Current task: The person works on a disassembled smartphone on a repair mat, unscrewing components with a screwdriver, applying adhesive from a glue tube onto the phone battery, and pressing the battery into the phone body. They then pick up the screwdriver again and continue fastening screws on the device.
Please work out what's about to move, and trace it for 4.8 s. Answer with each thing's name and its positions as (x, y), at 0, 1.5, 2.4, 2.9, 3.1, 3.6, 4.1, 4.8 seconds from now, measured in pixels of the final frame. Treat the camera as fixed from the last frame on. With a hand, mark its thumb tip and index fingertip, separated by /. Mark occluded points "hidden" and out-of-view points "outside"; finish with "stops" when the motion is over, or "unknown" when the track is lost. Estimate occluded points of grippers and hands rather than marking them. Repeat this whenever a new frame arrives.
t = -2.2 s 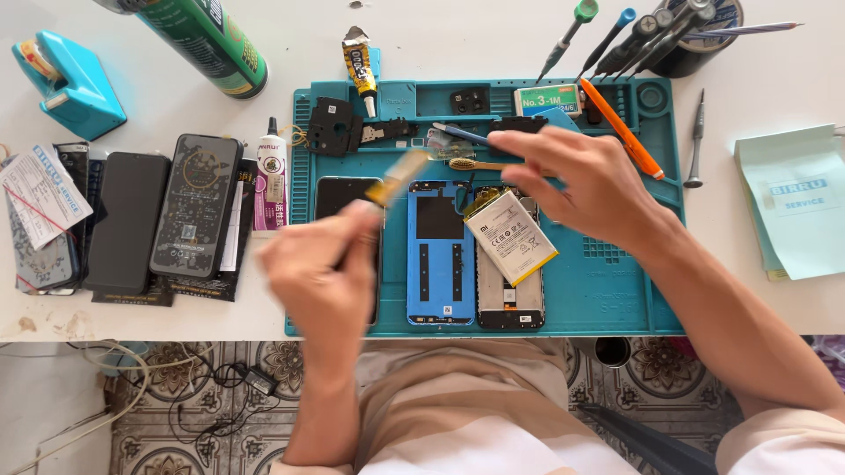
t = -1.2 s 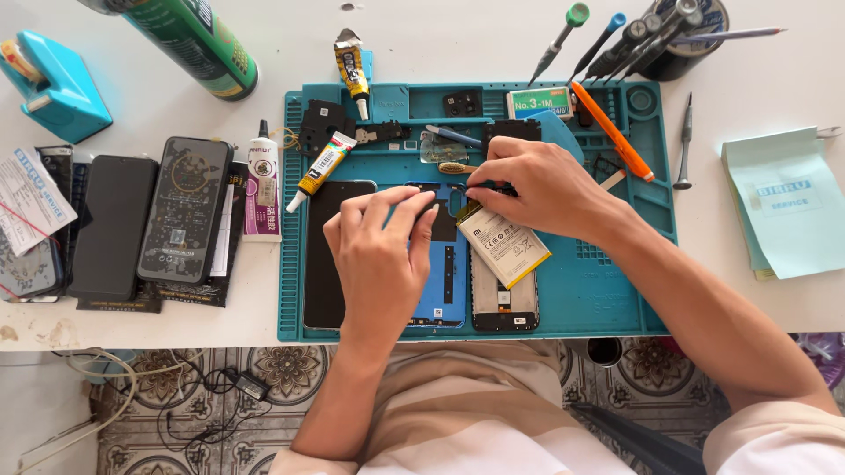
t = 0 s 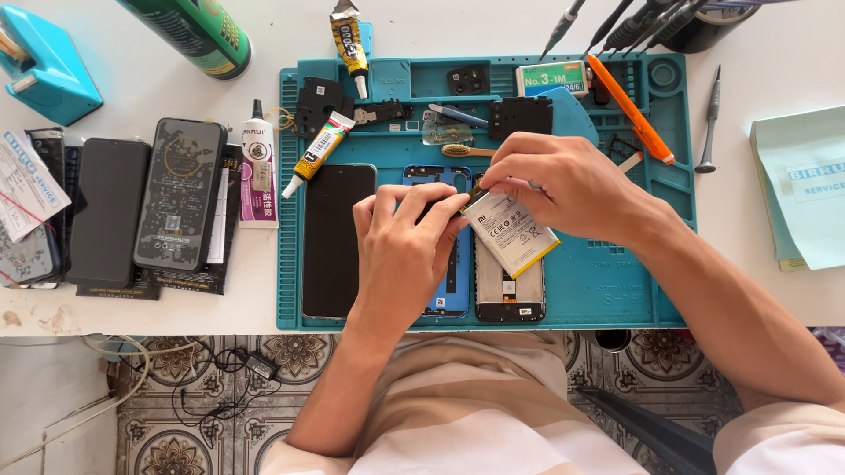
white phone battery with yellow edges: (511, 234) (512, 234) (513, 236) (515, 239) (511, 240) (509, 233) (523, 234) (523, 275)
precision screwdriver with round gray cap: (536, 186) hidden hidden hidden hidden hidden hidden (548, 230)
left hand: (464, 221)/(464, 198) (463, 225)/(465, 199) (472, 230)/(468, 200) (474, 236)/(469, 206) (474, 236)/(469, 207) (473, 234)/(468, 211) (444, 245)/(455, 214) (481, 286)/(476, 279)
right hand: (500, 187)/(489, 183) (497, 193)/(487, 185) (517, 201)/(490, 191) (519, 203)/(494, 196) (514, 214)/(496, 203) (490, 274)/(519, 176) (536, 270)/(504, 199) (550, 309)/(489, 246)

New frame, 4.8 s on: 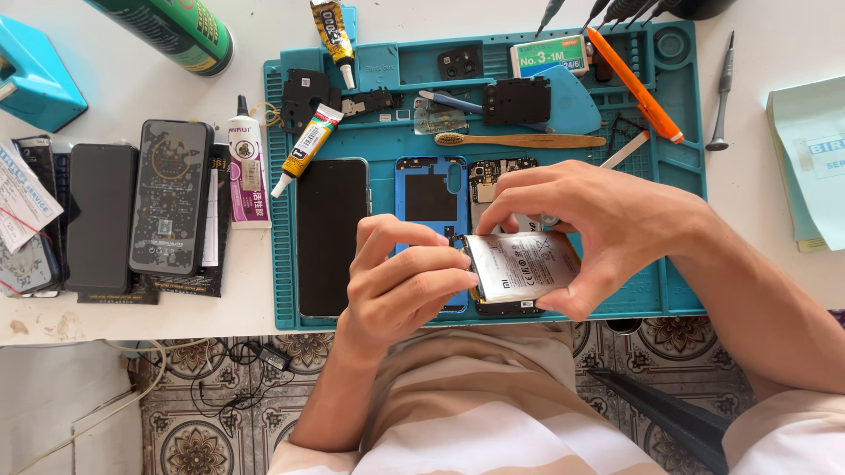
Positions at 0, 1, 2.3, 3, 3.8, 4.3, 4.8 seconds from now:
left hand: (478, 282)/(472, 276) (476, 283)/(473, 280) (475, 267)/(451, 263) (475, 270)/(463, 256) (470, 262)/(449, 252) (467, 271)/(470, 275) (478, 285)/(463, 253)

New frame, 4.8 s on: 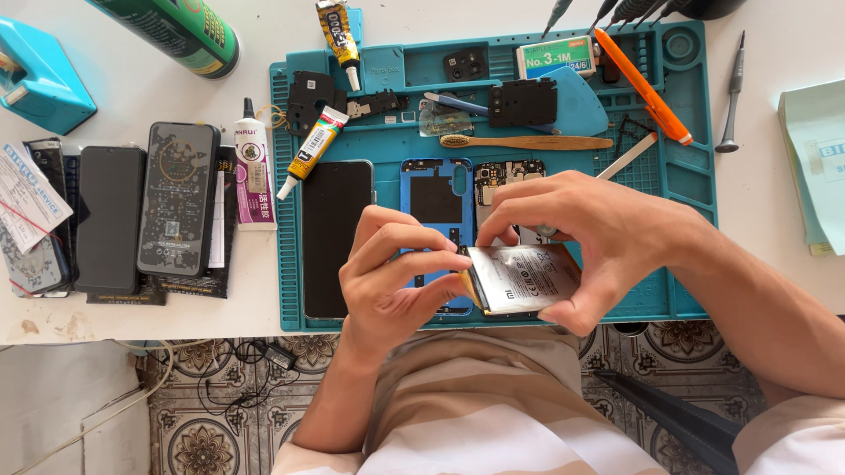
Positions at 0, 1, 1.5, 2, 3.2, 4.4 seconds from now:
white phone battery with yellow edges: (523, 278) (521, 270) (522, 269) (524, 272) (525, 228) (425, 262)
precision screwdriver with round gray cap: (545, 231) (542, 228) (547, 222) (549, 226) (562, 189) (638, 117)
left hand: (481, 290)/(467, 258) (470, 280)/(468, 274) (473, 278)/(454, 257) (470, 279)/(474, 270) (510, 305)/(467, 213) (393, 250)/(390, 234)
right hand: (559, 317)/(491, 250) (554, 308)/(491, 243) (556, 306)/(493, 240) (558, 308)/(494, 241) (539, 272)/(508, 184) (591, 141)/(589, 121)

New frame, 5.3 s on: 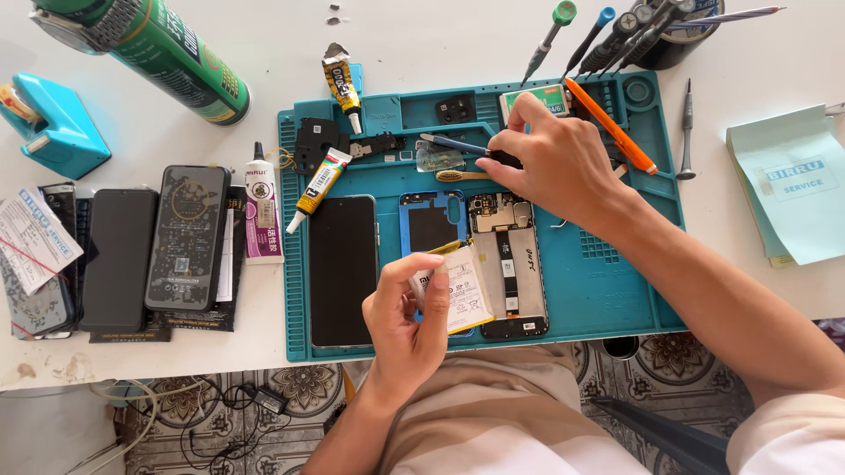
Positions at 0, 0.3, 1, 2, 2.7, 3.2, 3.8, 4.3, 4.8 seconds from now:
blue-handled metal pry tool: (458, 144) (467, 150) (606, 123) (570, 264) (567, 285) (576, 264) (574, 258) (593, 249) (576, 278)
black rectangular motherboard cover: (503, 154) (509, 157) (547, 223) (538, 215) stops
precision screwdriver with round gray cap: hidden hidden (611, 166) hidden hidden (568, 265) (573, 259) (577, 254) hidden
left hand: (443, 277)/(435, 262) (444, 274)/(417, 240) (462, 276)/(448, 251) (459, 274)/(443, 250) (469, 276)/(456, 251) (468, 274)/(452, 247) (460, 273)/(444, 249) (452, 276)/(439, 252) (471, 278)/(456, 252)
right hand: (484, 167)/(500, 150) (497, 161)/(506, 153) (563, 138)/(574, 122) (510, 268)/(519, 257) (494, 283)/(510, 276) (513, 268)/(534, 267) (513, 268)/(521, 258) (526, 259)/(553, 266) (502, 280)/(515, 270)

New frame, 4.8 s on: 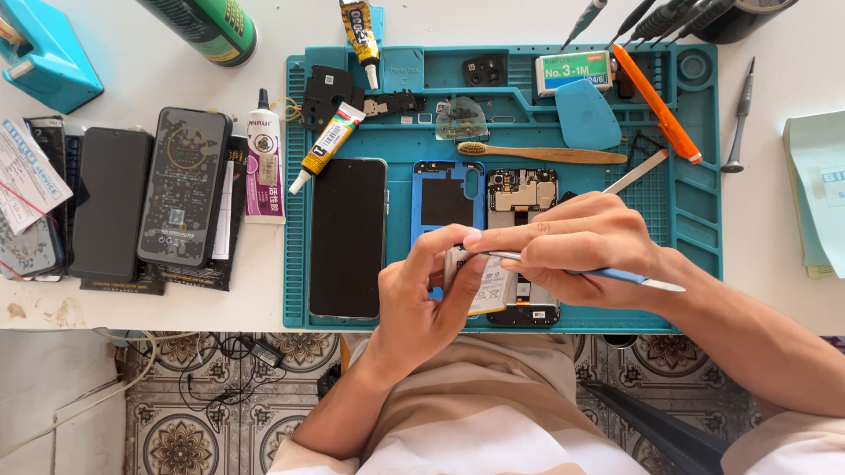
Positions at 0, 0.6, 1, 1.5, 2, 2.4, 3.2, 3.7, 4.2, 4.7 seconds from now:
white phone battery with yellow edges: (477, 281) (475, 282) (476, 281) (476, 272) (472, 270) (469, 270) (481, 271) (506, 258) (510, 256) (484, 243)
blue-handled metal pry tool: (601, 272) (604, 266) (609, 262) (630, 232) (581, 92) (559, 118) stops
precision screwdriver with round gray cap: hidden hidden hidden (605, 245) (610, 141) hidden hidden (599, 210) (595, 207) (569, 216)
left hand: (481, 259)/(468, 230) (479, 259)/(468, 232) (482, 261)/(463, 230) (474, 253)/(462, 217) (471, 253)/(454, 214) (471, 253)/(459, 227) (481, 256)/(474, 225) (503, 271)/(479, 203) (501, 274)/(480, 205) (477, 258)/(446, 195)
right hand: (516, 265)/(533, 257) (516, 265)/(536, 257) (519, 257)/(540, 252) (544, 237)/(559, 231) (577, 132)/(578, 120) (542, 210)/(590, 171) (579, 186)/(613, 142) (542, 250)/(552, 232) (542, 246)/(546, 222) (520, 241)/(520, 220)

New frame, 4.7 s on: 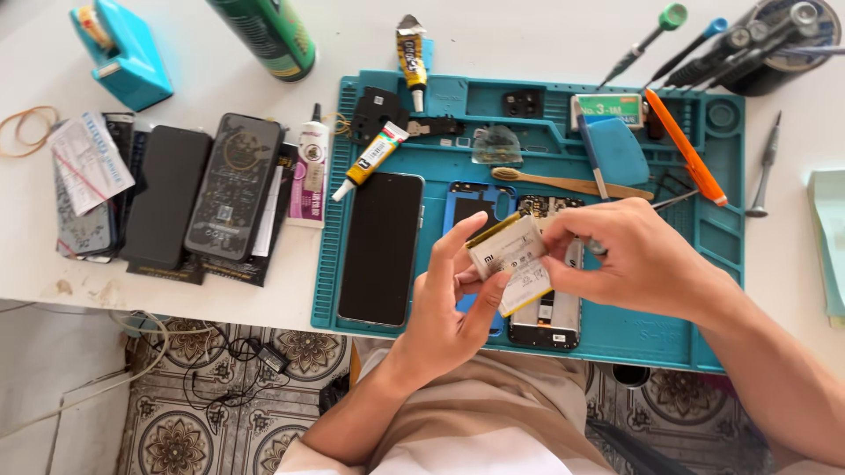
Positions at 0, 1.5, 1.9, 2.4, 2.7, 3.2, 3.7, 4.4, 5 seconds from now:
white phone battery with yellow edges: (512, 264) (611, 180) (553, 275) (552, 283) stops
precision screwdriver with round gray cap: (597, 245) (710, 182) (616, 243) hidden hidden hidden hidden (669, 202) hidden
left hand: (505, 278)/(481, 215) (491, 282)/(484, 266) (501, 282)/(492, 261) (552, 301)/(539, 231) (552, 302)/(542, 239) (562, 307)/(556, 247) (559, 306)/(553, 249) (545, 293)/(550, 244) (546, 289)/(542, 244)
right hand: (547, 266)/(547, 246) (631, 188)/(644, 167) (571, 277)/(558, 242) (556, 285)/(604, 266) (575, 272)/(588, 236) (587, 284)/(577, 238) (582, 290)/(558, 241) (569, 286)/(566, 245) (566, 257)/(584, 255)

